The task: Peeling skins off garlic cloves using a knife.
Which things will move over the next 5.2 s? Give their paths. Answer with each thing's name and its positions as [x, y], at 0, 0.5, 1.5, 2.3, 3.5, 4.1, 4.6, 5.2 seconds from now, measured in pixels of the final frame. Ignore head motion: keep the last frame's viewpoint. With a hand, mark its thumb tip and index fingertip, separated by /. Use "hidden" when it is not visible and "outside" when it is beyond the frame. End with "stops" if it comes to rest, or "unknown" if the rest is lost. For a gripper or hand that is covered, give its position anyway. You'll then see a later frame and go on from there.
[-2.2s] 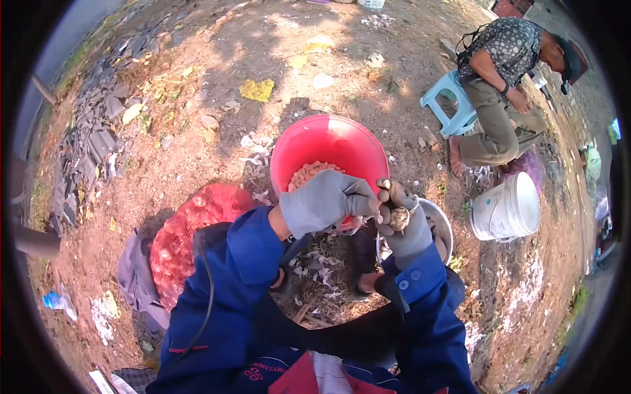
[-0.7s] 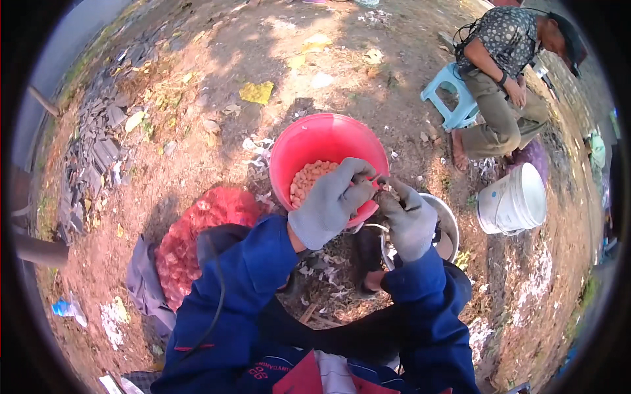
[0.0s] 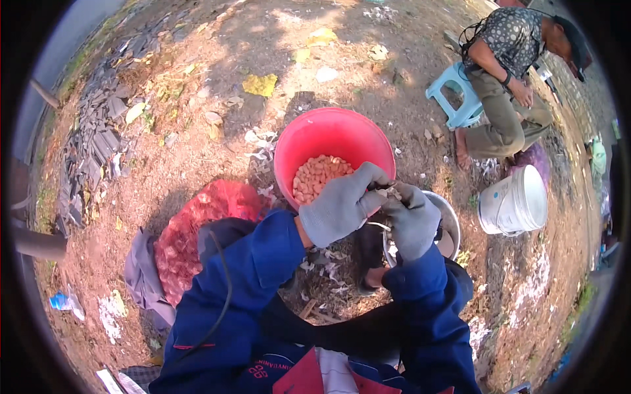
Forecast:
small paring knife: [381, 187] [386, 180] [367, 186] [365, 180] [354, 177] [370, 183] [385, 196] [387, 199]
small garlic clove: [390, 192] [400, 180] [389, 195] [388, 191] [383, 190] [392, 193] [391, 202] [392, 204]
garlic bulb piece with dry stem: [388, 231] [395, 228] [389, 238] [391, 235] [375, 229] [384, 239] stops
left hand: [383, 197]/[384, 181] [378, 189]/[383, 181] [384, 194]/[377, 189] [379, 187]/[382, 179] [378, 184]/[378, 184] [385, 189]/[386, 183] [389, 208]/[387, 190] [390, 211]/[390, 196]
right hand: [386, 200]/[391, 187] [402, 188]/[395, 183] [387, 202]/[391, 188] [395, 198]/[388, 197] [383, 201]/[391, 202] [383, 203]/[384, 193] [387, 205]/[391, 191] [388, 208]/[395, 194]

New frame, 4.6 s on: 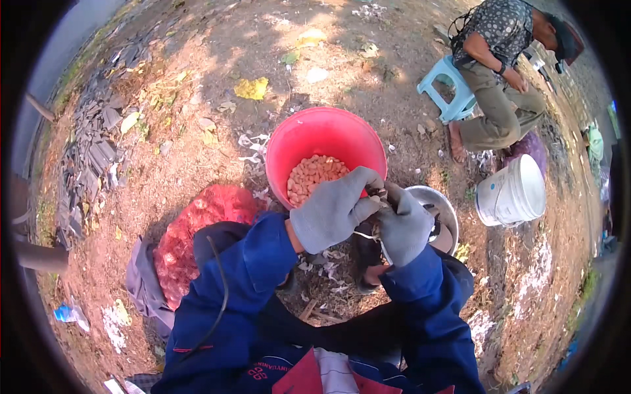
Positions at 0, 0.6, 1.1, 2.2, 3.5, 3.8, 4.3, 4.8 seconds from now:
small paring knife: [374, 192] [375, 195] [369, 189] hidden hidden hidden hidden [350, 180]
small garlic clove: [381, 198] [382, 200] [383, 195] [376, 186] [384, 197] [383, 191] [377, 186] [378, 191]
garlic bulb piece with dry stem: [378, 233] [379, 233] [380, 234] [381, 232] [397, 227] [398, 226] [391, 225] [382, 230]
left hand: [377, 203]/[375, 185] [379, 207]/[379, 191] [379, 199]/[376, 191] [372, 185]/[371, 186] [378, 202]/[379, 195] [372, 189]/[374, 189] [365, 175]/[364, 176] [369, 187]/[373, 187]
right hand: [377, 201]/[380, 186] [379, 204]/[385, 189] [378, 200]/[381, 192] [387, 190]/[378, 192] [398, 185]/[390, 193] [399, 185]/[389, 194] [390, 187]/[382, 190] [385, 192]/[381, 193]

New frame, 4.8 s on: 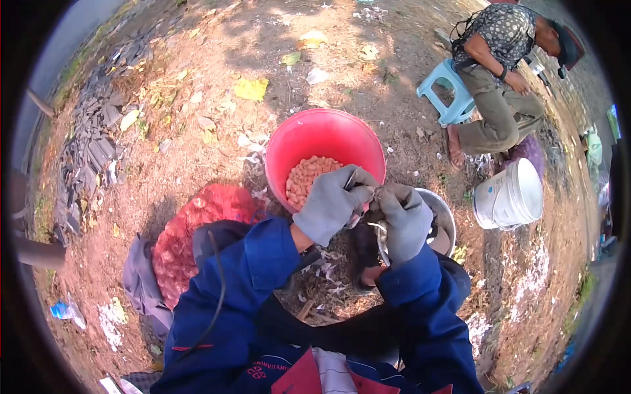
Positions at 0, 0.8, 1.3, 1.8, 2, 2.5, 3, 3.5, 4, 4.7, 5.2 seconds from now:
small paring knife: [350, 180] [344, 175] [345, 175] hidden hidden hidden [342, 169] [341, 171] [340, 173] hidden hidden
garlic bulb piece with dry stem: [382, 230] [368, 229] [380, 232] [385, 230] [383, 230] [382, 229] [388, 236] [380, 235] [387, 238] [380, 238] [388, 232]
left hand: [369, 188]/[372, 188] [366, 184]/[363, 191] [368, 180]/[365, 187] [372, 190]/[374, 190] [371, 188]/[372, 187] [362, 182]/[361, 180] [365, 185]/[375, 181] [366, 185]/[371, 182] [368, 186]/[373, 185] [367, 184]/[371, 180] [371, 187]/[373, 187]

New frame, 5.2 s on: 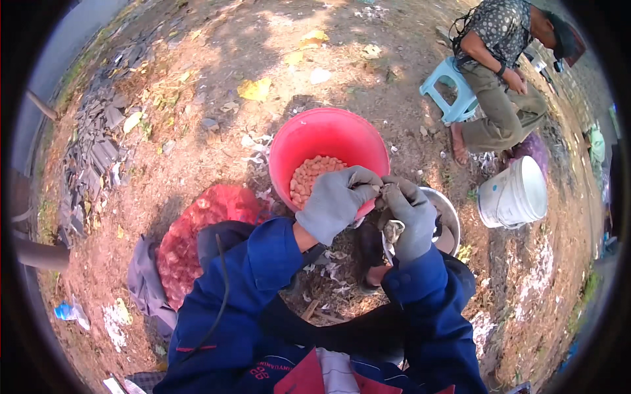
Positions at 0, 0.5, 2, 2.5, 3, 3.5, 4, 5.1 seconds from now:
small paring knife: hidden [355, 166] [378, 177] [381, 182] [372, 169] [352, 149] hidden [346, 178]
garlic bulb piece with dry stem: [391, 231] [389, 232] [388, 232] [392, 235] [396, 231] [402, 223] [370, 196] [370, 184]
left hand: [373, 187]/[375, 187] [352, 168]/[362, 172] [372, 180]/[378, 177] [377, 191]/[380, 179] [366, 175]/[374, 175] [341, 151]/[353, 152] [354, 192]/[364, 195] [366, 183]/[364, 175]
right hand: [391, 189]/[384, 183] [388, 188]/[384, 181] [388, 191]/[388, 181] [392, 188]/[384, 183] [394, 189]/[382, 181] [399, 179]/[387, 174] [385, 162]/[382, 159] [378, 188]/[376, 190]

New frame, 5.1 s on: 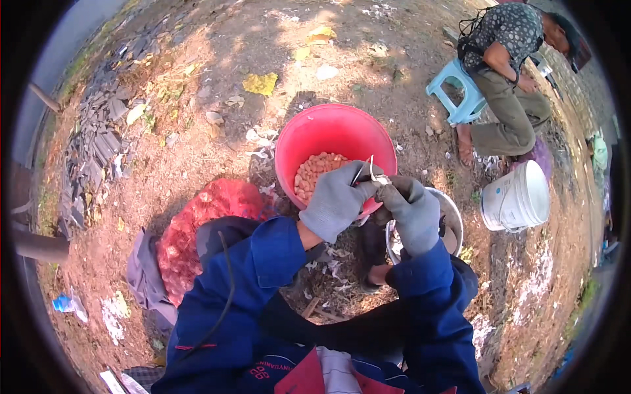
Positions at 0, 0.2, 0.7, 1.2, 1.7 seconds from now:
small paring knife: [357, 175] [349, 161] [354, 167] [358, 172] [358, 170]
right hand: [389, 187]/[386, 189] [394, 186]/[388, 185] [394, 187]/[392, 177] [379, 198]/[384, 179] [375, 202]/[384, 181]

